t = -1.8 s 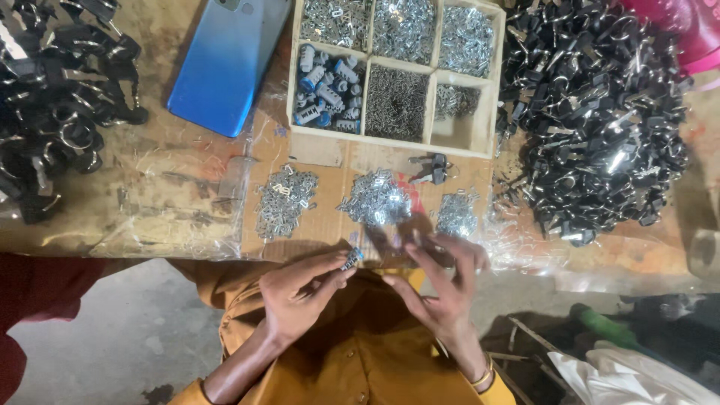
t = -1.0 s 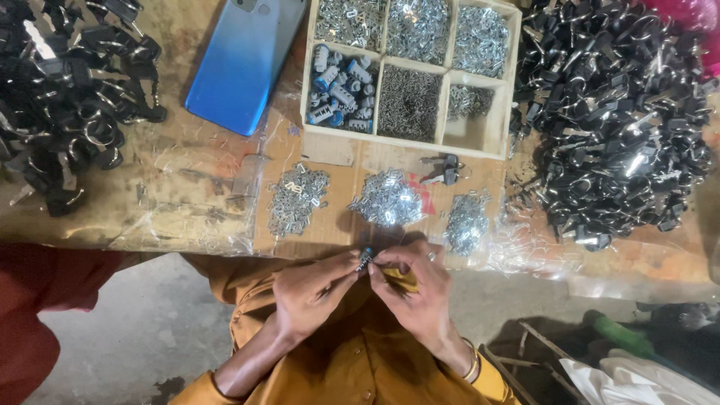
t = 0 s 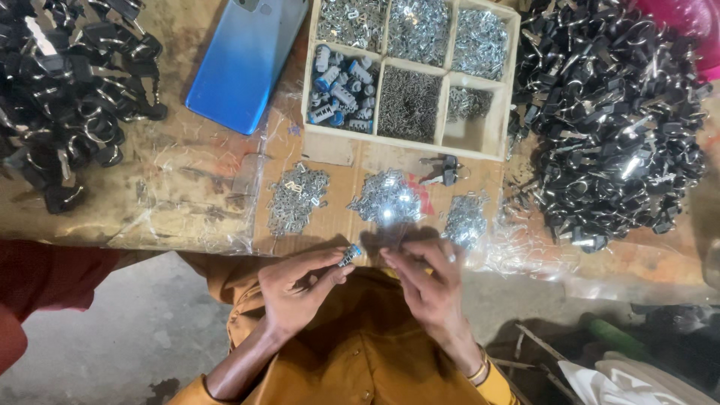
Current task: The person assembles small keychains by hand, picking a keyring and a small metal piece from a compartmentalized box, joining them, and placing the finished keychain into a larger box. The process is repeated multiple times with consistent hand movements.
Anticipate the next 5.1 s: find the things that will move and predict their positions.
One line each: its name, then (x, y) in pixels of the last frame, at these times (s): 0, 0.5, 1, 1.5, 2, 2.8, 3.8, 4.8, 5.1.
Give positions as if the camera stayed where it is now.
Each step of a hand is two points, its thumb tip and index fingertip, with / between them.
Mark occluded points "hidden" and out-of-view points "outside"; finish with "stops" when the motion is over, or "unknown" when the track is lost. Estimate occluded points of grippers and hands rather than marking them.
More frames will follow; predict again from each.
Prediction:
blue-capped lock cylinder: (350, 255) (350, 258) (332, 257) (328, 256) (325, 258) (293, 257) (297, 257) (259, 266) (267, 265)
left hand: (345, 268)/(340, 251) (339, 273)/(334, 256) (325, 270)/(319, 255) (323, 269)/(315, 255) (316, 272)/(312, 257) (287, 271)/(280, 256) (292, 266)/(286, 258) (258, 279)/(245, 264) (264, 278)/(250, 263)
right hand: (390, 263)/(387, 254) (358, 268)/(367, 252) (362, 268)/(373, 240) (350, 286)/(354, 280) (333, 274)/(337, 262) (323, 281)/(320, 272) (305, 275)/(310, 260) (300, 284)/(304, 251) (303, 287)/(309, 246)

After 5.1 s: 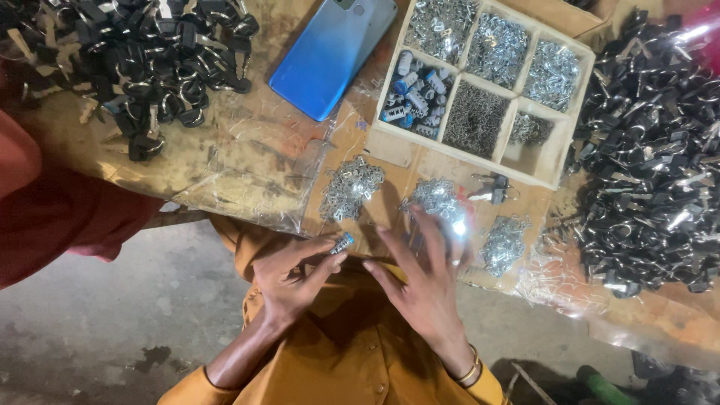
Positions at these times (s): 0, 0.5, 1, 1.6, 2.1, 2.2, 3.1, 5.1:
blue-capped lock cylinder: (342, 244) (356, 247) (361, 247) (382, 252) (394, 250) (400, 255) (418, 264) hidden
black-headed keys on a ring: (494, 189) (494, 189) (494, 189) (494, 189) (494, 189) (494, 189) (503, 287) hidden
left hand: (337, 256)/(328, 240) (350, 260)/(341, 243) (354, 259)/(347, 244) (377, 261)/(374, 244) (383, 259)/(387, 252) (387, 264)/(389, 259) (408, 273)/(412, 257) (426, 324)/(410, 306)
right hand: (369, 272)/(384, 235) (381, 270)/(390, 250) (380, 269)/(387, 245) (406, 260)/(407, 252) (398, 268)/(413, 247) (401, 268)/(416, 248) (543, 276)/(553, 267) outside

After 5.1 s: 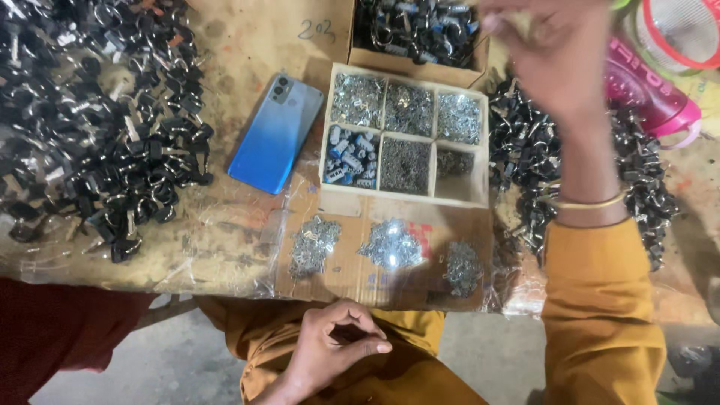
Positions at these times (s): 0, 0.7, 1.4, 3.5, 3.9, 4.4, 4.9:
blue-capped lock cylinder: hidden hidden hidden (400, 145) (385, 134) (386, 118) (398, 118)
blue-capped lock cylinder: hidden hidden hidden (358, 160) (343, 155) (349, 145) (355, 135)
left hand: (383, 343)/(366, 329) (344, 188)/(348, 178) (390, 141)/(391, 127) (396, 155)/(397, 138) (380, 145)/(381, 127) (379, 131)/(380, 109) (391, 130)/(392, 110)
right hand: (515, 0)/outside (507, 210)/(508, 197) (550, 198)/(543, 186) (472, 340)/(460, 356) (430, 224)/(424, 233) (400, 144)/(404, 137) (415, 136)/(413, 125)

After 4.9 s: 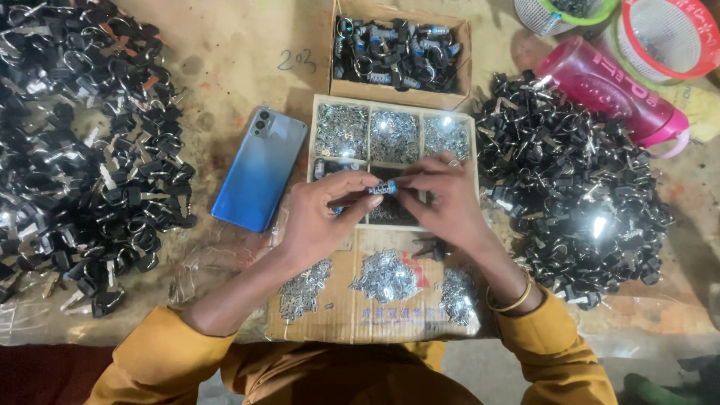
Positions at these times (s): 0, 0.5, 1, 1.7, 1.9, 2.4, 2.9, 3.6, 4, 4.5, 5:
right hand: (402, 198)/(400, 188) (405, 182)/(409, 177) (399, 187)/(390, 185) (392, 191)/(386, 179) (391, 194)/(385, 182) (393, 195)/(385, 189) (391, 199)/(386, 189) (404, 186)/(403, 177) (397, 195)/(393, 185) (389, 201)/(381, 194) (402, 205)/(392, 189)

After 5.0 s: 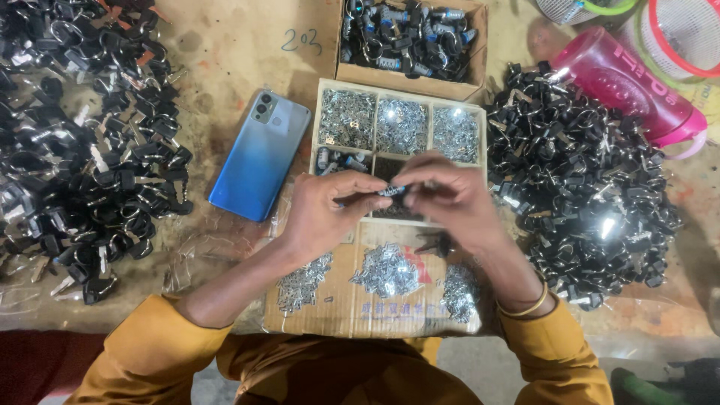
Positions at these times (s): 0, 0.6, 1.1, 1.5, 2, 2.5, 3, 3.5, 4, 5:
blue-capped lock cylinder: hidden (341, 200) (342, 200) (341, 202) (340, 202) (341, 201) (339, 201) (342, 199) (343, 203) (342, 218)
right hand: (411, 200)/(401, 183) (409, 179)/(416, 173) (400, 185)/(396, 178) (397, 182)/(397, 176) (401, 191)/(390, 180) (404, 187)/(395, 176) (406, 187)/(406, 176) (414, 188)/(409, 175) (406, 194)/(402, 180) (448, 261)/(450, 254)

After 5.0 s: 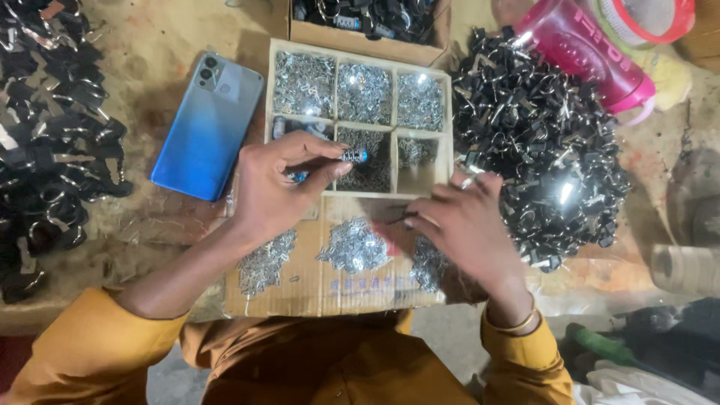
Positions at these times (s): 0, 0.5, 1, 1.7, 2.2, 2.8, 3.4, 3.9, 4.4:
blue-capped lock cylinder: (353, 155) (331, 287) (331, 324) (335, 320) (335, 326) (329, 324) (325, 325) (290, 330) (339, 323)
left hand: (344, 166)/(342, 152) (321, 299)/(317, 289) (325, 336)/(322, 321) (331, 331)/(326, 320) (326, 338)/(323, 329) (326, 335)/(321, 325) (316, 340)/(311, 332) (286, 342)/(278, 333) (328, 339)/(325, 322)
right hand: (411, 221)/(414, 214) (370, 321)/(377, 301) (369, 330)/(368, 323) (359, 322)/(349, 311) (354, 326)/(351, 318) (355, 334)/(355, 327) (339, 335)/(340, 321) (311, 361)/(303, 359) (352, 334)/(357, 313)

